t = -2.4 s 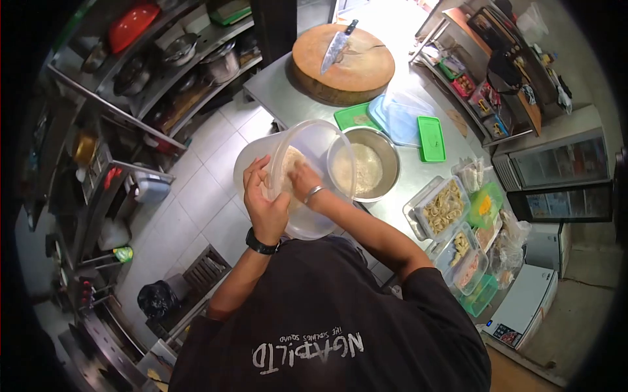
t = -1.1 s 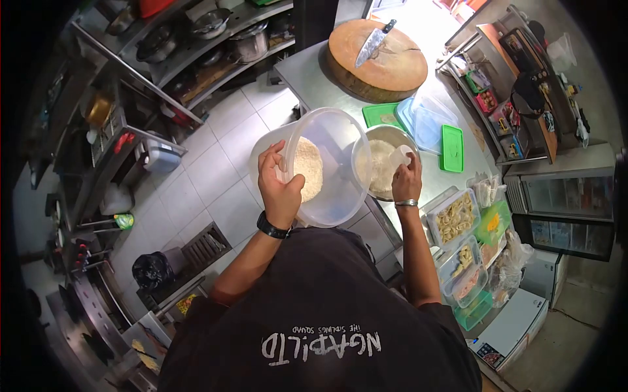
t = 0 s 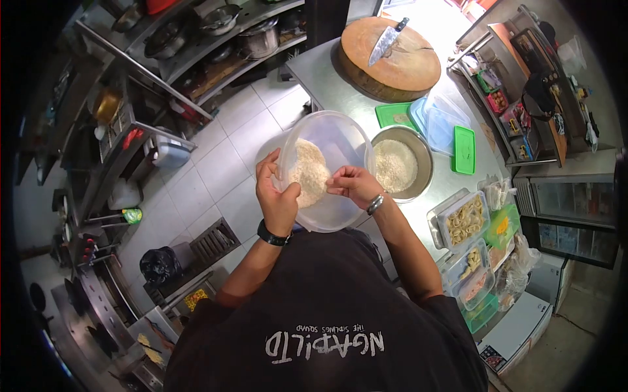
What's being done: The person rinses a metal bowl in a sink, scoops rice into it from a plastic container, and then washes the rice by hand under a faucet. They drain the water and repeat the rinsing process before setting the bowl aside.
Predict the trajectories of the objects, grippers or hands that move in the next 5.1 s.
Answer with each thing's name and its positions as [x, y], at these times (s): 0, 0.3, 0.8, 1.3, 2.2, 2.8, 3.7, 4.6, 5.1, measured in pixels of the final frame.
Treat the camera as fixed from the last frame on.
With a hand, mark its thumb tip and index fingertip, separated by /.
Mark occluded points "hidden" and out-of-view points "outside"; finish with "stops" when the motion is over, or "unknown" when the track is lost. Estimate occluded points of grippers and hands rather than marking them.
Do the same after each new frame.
translucent plastic rice container: [320, 171] [327, 168] [302, 173] [303, 197] [333, 198] [313, 203] [287, 219] [379, 167] [377, 169]
small clear measuring cup: [312, 182] [377, 159] [417, 155] [403, 184] [374, 178] [418, 155] hidden hidden hidden
left hand: [292, 181]/[285, 171] [296, 177]/[290, 157] [264, 195]/[252, 170] [281, 219]/[269, 204] [306, 224]/[291, 199] [287, 228]/[270, 203] [269, 229]/[260, 225] [305, 276]/[295, 268] [301, 280]/[293, 271]
right hand: [334, 179]/[337, 177] [393, 168]/[395, 166] [418, 168]/[419, 167] [392, 180]/[396, 176] [389, 185]/[391, 180] [414, 165]/[422, 160] [325, 231]/[332, 224] [397, 176]/[400, 180] [391, 163]/[396, 162]

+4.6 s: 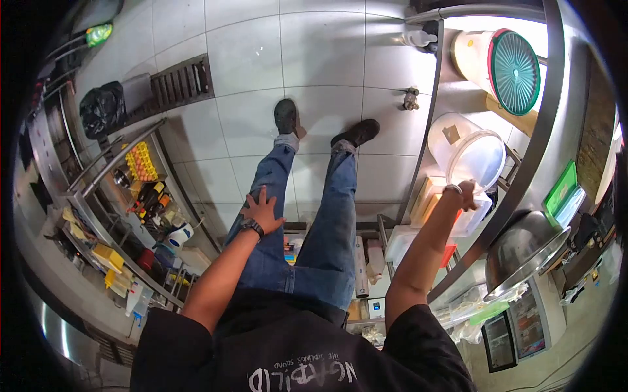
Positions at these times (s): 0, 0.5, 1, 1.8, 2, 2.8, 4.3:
small clear measuring cup: hidden hidden [473, 167] [533, 284] [538, 287] hidden hidden
left hand: [282, 218]/[273, 196] [273, 219]/[268, 197] [272, 213]/[267, 190] [268, 205]/[264, 182] [268, 206]/[264, 182] [268, 214]/[264, 192] [509, 281]/[505, 267]
right hand: [471, 177]/[465, 177] [469, 145]/[473, 147] [468, 172]/[471, 174] [528, 307]/[527, 301] [530, 309]/[529, 303] [489, 138]/[505, 146] [364, 209]/[377, 191]

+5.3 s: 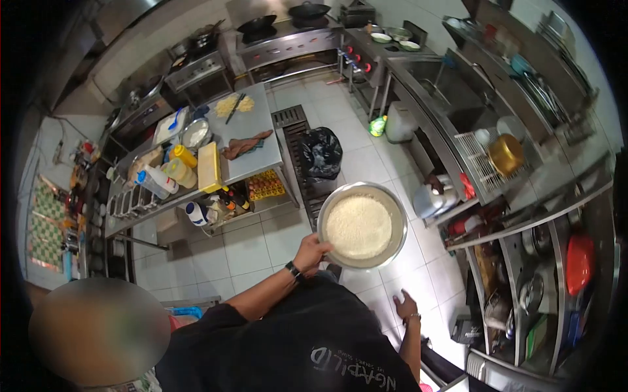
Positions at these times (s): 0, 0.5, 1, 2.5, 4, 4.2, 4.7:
steel bowl of rice: [362, 225] [388, 149] [417, 117] [468, 106] stops
left hand: [332, 244]/[335, 238] [374, 158]/[373, 156] [412, 110]/[411, 110] [457, 97]/[457, 98] stops
right hand: [394, 295]/[404, 289] [428, 201]/[431, 198] [491, 115]/[491, 115] [461, 101]/[470, 106] [466, 112]/[471, 112] [463, 114]/[471, 120] [468, 98]/[470, 103]

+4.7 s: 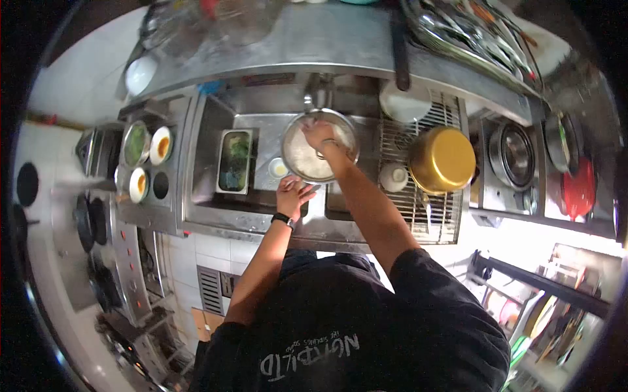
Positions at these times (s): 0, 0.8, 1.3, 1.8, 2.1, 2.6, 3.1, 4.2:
small white bowl: [394, 177] [394, 177] [391, 174] [395, 190] [420, 214] [515, 255] hidden hidden
metal spoon: [427, 210] [427, 210] [427, 210] [427, 210] [427, 210] [427, 210] [427, 210] [458, 225]
left hand: [297, 179]/[296, 175] [290, 170]/[285, 168] [295, 171]/[291, 169] [295, 171]/[284, 162] [296, 168]/[280, 157] [284, 169]/[275, 156] [305, 167]/[285, 162] [460, 229]/[455, 235]
right hand: [300, 130]/[307, 125] [309, 121]/[307, 119] [383, 174]/[399, 157] [418, 190]/[405, 180] [445, 220]/[427, 202] [520, 254]/[518, 250] [532, 203]/[537, 204] [465, 250]/[461, 243]

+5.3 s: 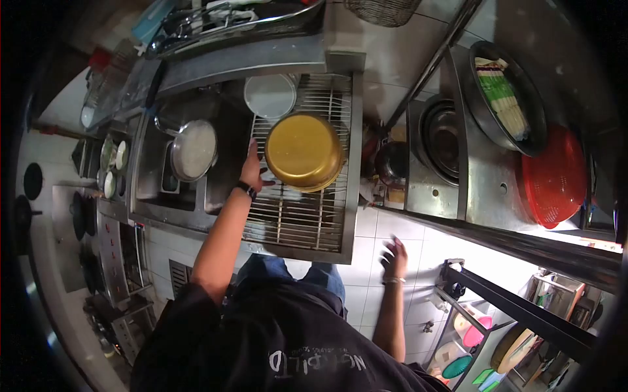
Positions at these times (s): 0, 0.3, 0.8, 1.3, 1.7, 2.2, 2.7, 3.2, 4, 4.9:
steel bowl of rice: [193, 150] [193, 150] [193, 150] [193, 150] [193, 150] [195, 151] [197, 151] [197, 153] [205, 147] [210, 141]
gold pot with dark interior: [304, 151] [305, 151] [279, 226] [287, 218] [293, 184] [265, 180] stops
left hand: [252, 137]/[260, 144] [263, 129]/[276, 139] [202, 228]/[240, 210] [249, 216]/[255, 199] [259, 193]/[259, 173] [178, 175]/[176, 168] [178, 176]/[176, 164] [166, 135]/[169, 126] [190, 168]/[185, 164] [201, 166]/[202, 165]
right hand: [402, 239]/[397, 233] [335, 138]/[342, 140] [337, 238]/[338, 210] [328, 220]/[324, 189] [334, 165]/[334, 143] [184, 163]/[199, 136] [206, 149]/[209, 146] [190, 138]/[196, 133] [184, 129]/[191, 126] [165, 119]/[173, 130]

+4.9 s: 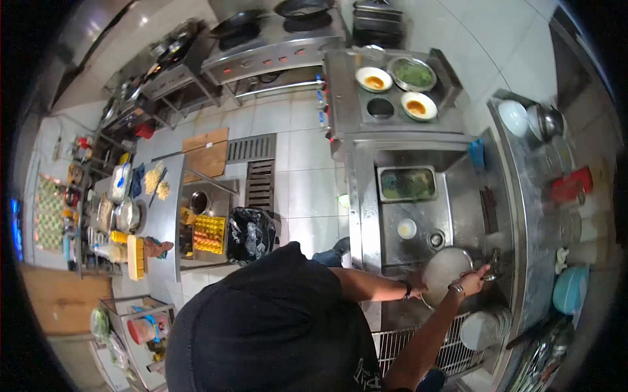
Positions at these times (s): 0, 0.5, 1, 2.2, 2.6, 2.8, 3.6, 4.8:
steel bowl of rice: [450, 278] [429, 278] [409, 280] [413, 287] [415, 287] [416, 287] [414, 281] [435, 282]
curved metal faucet spout: [490, 275] [490, 299] stops
left hand: [430, 280]/[428, 270] [418, 278]/[426, 264] [403, 273]/[412, 261] [407, 280]/[420, 254] [413, 285]/[423, 256] [413, 283]/[423, 256] [397, 274]/[411, 259] [419, 272]/[426, 261]
right hand: [488, 264]/[475, 271] [452, 296]/[456, 295] [439, 286]/[430, 282] [440, 298]/[437, 293] [439, 296]/[437, 293] [439, 297]/[437, 294] [456, 314]/[455, 309] [437, 269]/[445, 257]

